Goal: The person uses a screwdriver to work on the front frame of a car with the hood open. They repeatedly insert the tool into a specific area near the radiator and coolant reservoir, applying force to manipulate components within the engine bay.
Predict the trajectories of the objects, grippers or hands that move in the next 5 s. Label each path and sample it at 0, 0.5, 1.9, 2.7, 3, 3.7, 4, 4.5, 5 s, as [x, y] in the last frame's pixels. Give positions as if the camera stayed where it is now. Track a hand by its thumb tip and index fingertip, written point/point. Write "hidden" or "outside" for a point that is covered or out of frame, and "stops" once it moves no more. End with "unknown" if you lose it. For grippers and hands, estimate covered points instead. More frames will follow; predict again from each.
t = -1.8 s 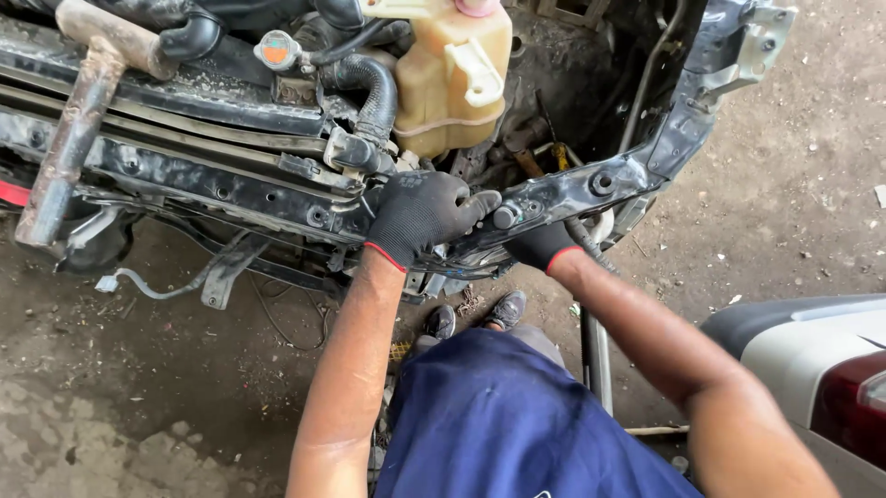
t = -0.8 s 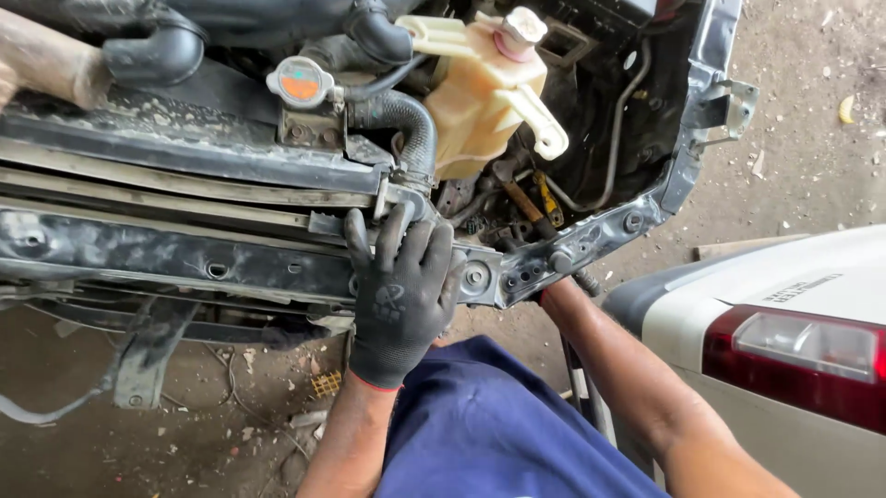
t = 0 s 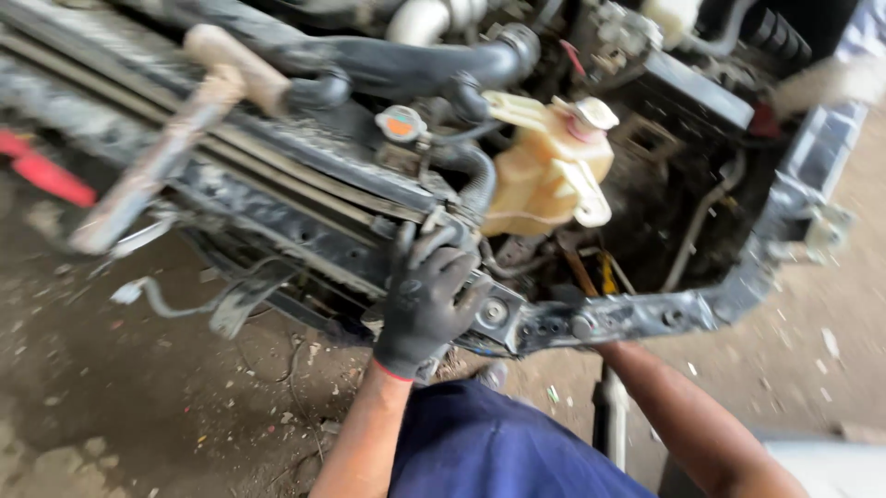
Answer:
yellow-handled screwdriver: [606, 271] hidden [516, 364] [534, 327] [534, 332] [539, 258] [546, 245] [572, 223] [549, 301]
left hand: [487, 279]/[474, 257] [495, 280]/[487, 267] [548, 320]/[538, 293] [547, 322]/[539, 290] [549, 322]/[543, 292] [553, 319]/[545, 283] [556, 317]/[550, 286] [554, 296]/[546, 285] [552, 301]/[530, 298]
right hand: [529, 246]/[530, 248] [572, 239]/[575, 237] [515, 370]/[510, 361] [522, 333]/[531, 315] [525, 331]/[541, 317] [527, 279]/[541, 281] [539, 263]/[539, 254] [552, 227]/[552, 243] [540, 314]/[537, 336]

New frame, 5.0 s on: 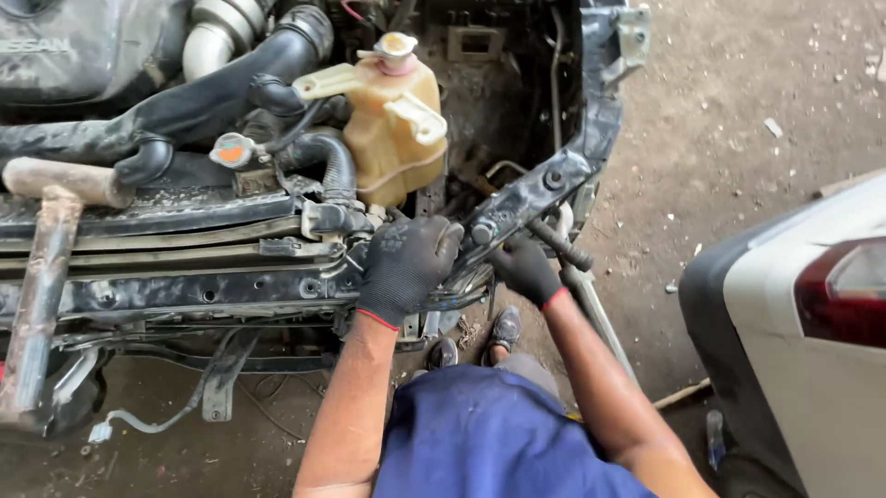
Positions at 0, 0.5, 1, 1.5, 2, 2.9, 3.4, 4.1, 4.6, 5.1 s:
yellow-handled screwdriver: [495, 233] [518, 303] [511, 288] [509, 288] [478, 291] [499, 252] [503, 254] [480, 221] [462, 196] [463, 162]
left hand: [460, 230]/[444, 240] [462, 235]/[440, 248] [462, 233]/[442, 244] [467, 240]/[465, 237] [459, 230]/[446, 238] [448, 224]/[435, 234] [436, 232]/[423, 240] [434, 228]/[414, 239] [403, 215]/[403, 201] [405, 219]/[407, 208]
right hand: [490, 250]/[501, 270] [531, 305]/[522, 295] [523, 287]/[516, 278] [520, 291]/[510, 289] [460, 285]/[470, 274] [471, 257]/[485, 250] [474, 258]/[484, 255] [453, 241]/[458, 235] [454, 214]/[450, 199] [444, 191]/[449, 190]

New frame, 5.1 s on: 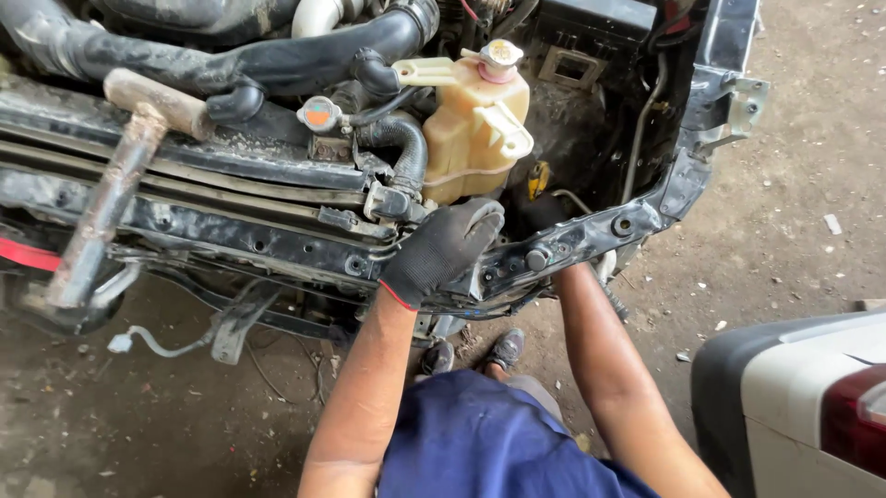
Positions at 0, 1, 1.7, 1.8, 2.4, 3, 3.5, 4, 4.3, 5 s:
yellow-handled screwdriver: [537, 180] hidden hidden [553, 268] [540, 337] [525, 316] [508, 304] [514, 326] [518, 285] [525, 233]
left hand: [497, 224]/[497, 214] [505, 234]/[466, 240] [521, 234]/[483, 247] [519, 237]/[480, 252] [509, 248]/[467, 251] [511, 254]/[477, 254] [513, 249]/[471, 255] [513, 248]/[469, 255] [512, 247]/[467, 257] [510, 241]/[470, 254]
right hand: [511, 202]/[514, 203] [515, 232]/[508, 221] [534, 254]/[526, 242] [531, 277]/[528, 287] [523, 326]/[527, 313] [537, 322]/[537, 313] [521, 310]/[523, 300] [516, 311]/[524, 298] [501, 273]/[507, 262] [506, 246]/[499, 245]

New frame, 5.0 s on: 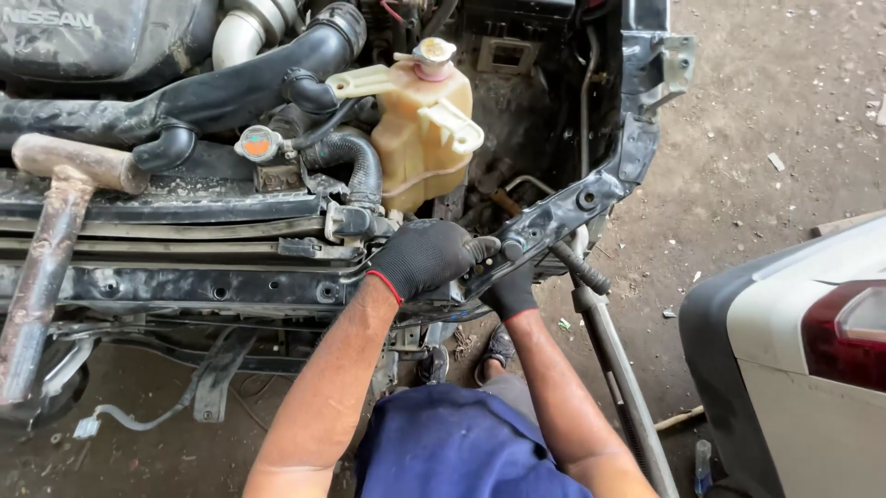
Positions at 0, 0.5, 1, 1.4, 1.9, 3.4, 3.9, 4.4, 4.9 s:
yellow-handled screwdriver: [505, 227] [502, 195] [484, 179] [458, 163] hidden [512, 294] [506, 279] [491, 290] hidden
left hand: [496, 239]/[456, 260] [481, 241]/[445, 262] [480, 241]/[442, 262] [478, 235]/[445, 253] [472, 237]/[449, 257] [513, 229]/[475, 238] [507, 232]/[473, 238] [488, 255]/[475, 255] [479, 246]/[448, 262]
right hand: [488, 243]/[480, 244] [492, 218]/[486, 210] [472, 201]/[472, 196] [444, 174]/[460, 162] [486, 209]/[490, 203] [522, 321]/[512, 301] [497, 285]/[504, 258] [484, 299]/[494, 280] [474, 280]/[476, 258]

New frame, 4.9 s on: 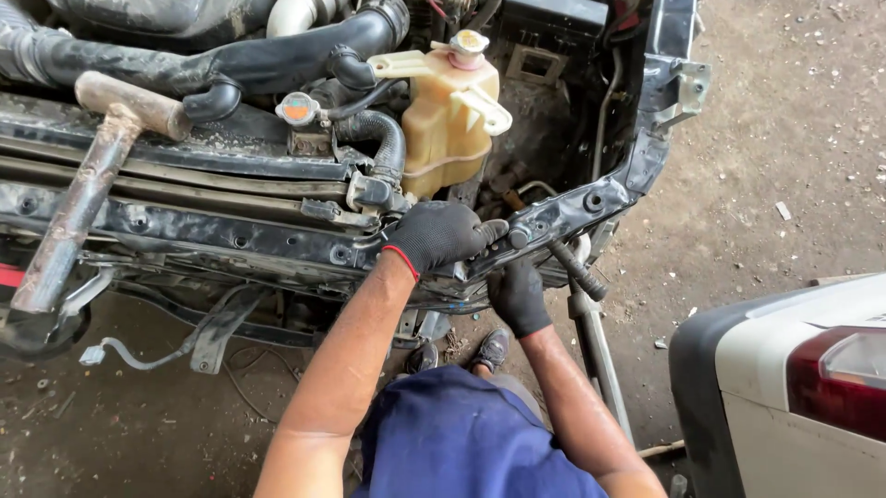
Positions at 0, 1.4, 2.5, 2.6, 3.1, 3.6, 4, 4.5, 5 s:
yellow-handled screwdriver: hidden [520, 138] [573, 299] [565, 305] [535, 313] [517, 308] [513, 317] [518, 330] [507, 296]
left hand: [506, 229]/[473, 245] [501, 224]/[465, 244] [500, 245]/[470, 256] [496, 246]/[464, 255] [494, 252]/[469, 259] [500, 253]/[483, 261] [499, 256]/[472, 264] [503, 265]/[467, 265] [510, 237]/[476, 245]
right hand: [493, 270]/[498, 247] [499, 146]/[508, 155] [571, 310]/[581, 293] [566, 319]/[576, 301] [549, 329]/[553, 317] [530, 325]/[532, 317] [517, 337]/[523, 321] [516, 346]/[528, 331] [490, 297]/[501, 276]

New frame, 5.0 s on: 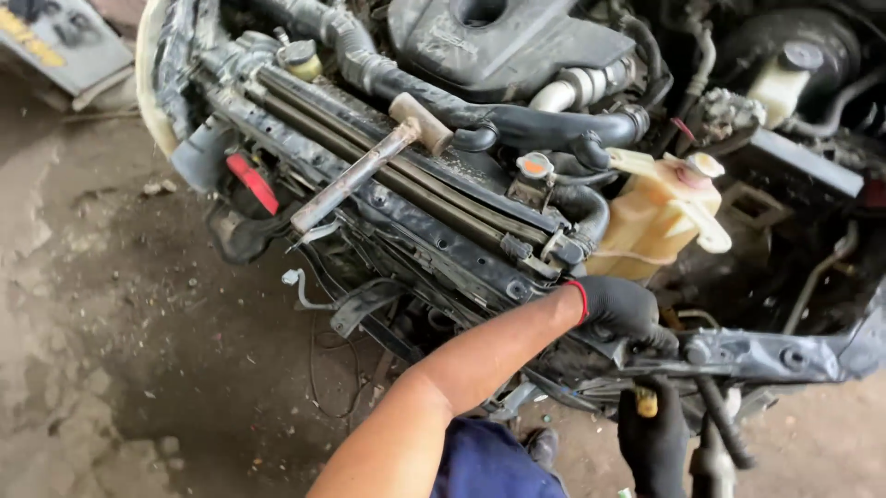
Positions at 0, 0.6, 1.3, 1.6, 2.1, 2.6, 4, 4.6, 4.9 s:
yellow-handled screwdriver: [645, 401] [665, 331] [679, 295] [724, 275] [660, 421] [641, 453] [627, 383] [683, 383] [634, 391]
left hand: [677, 346]/[630, 338] [681, 352]/[645, 344] [663, 310]/[634, 312] [660, 311]/[632, 314] [664, 321]/[625, 321] [673, 327]/[633, 324] [661, 333]/[629, 328] [656, 328]/[624, 324] [657, 330]/[619, 324]
right hand: [626, 392]/[648, 378] [649, 330]/[650, 317] [661, 289]/[668, 286] [700, 264]/[695, 271] [666, 423]/[662, 415] [658, 491]/[660, 472] [608, 384]/[631, 371] [684, 392]/[694, 380] [616, 397]/[649, 383]

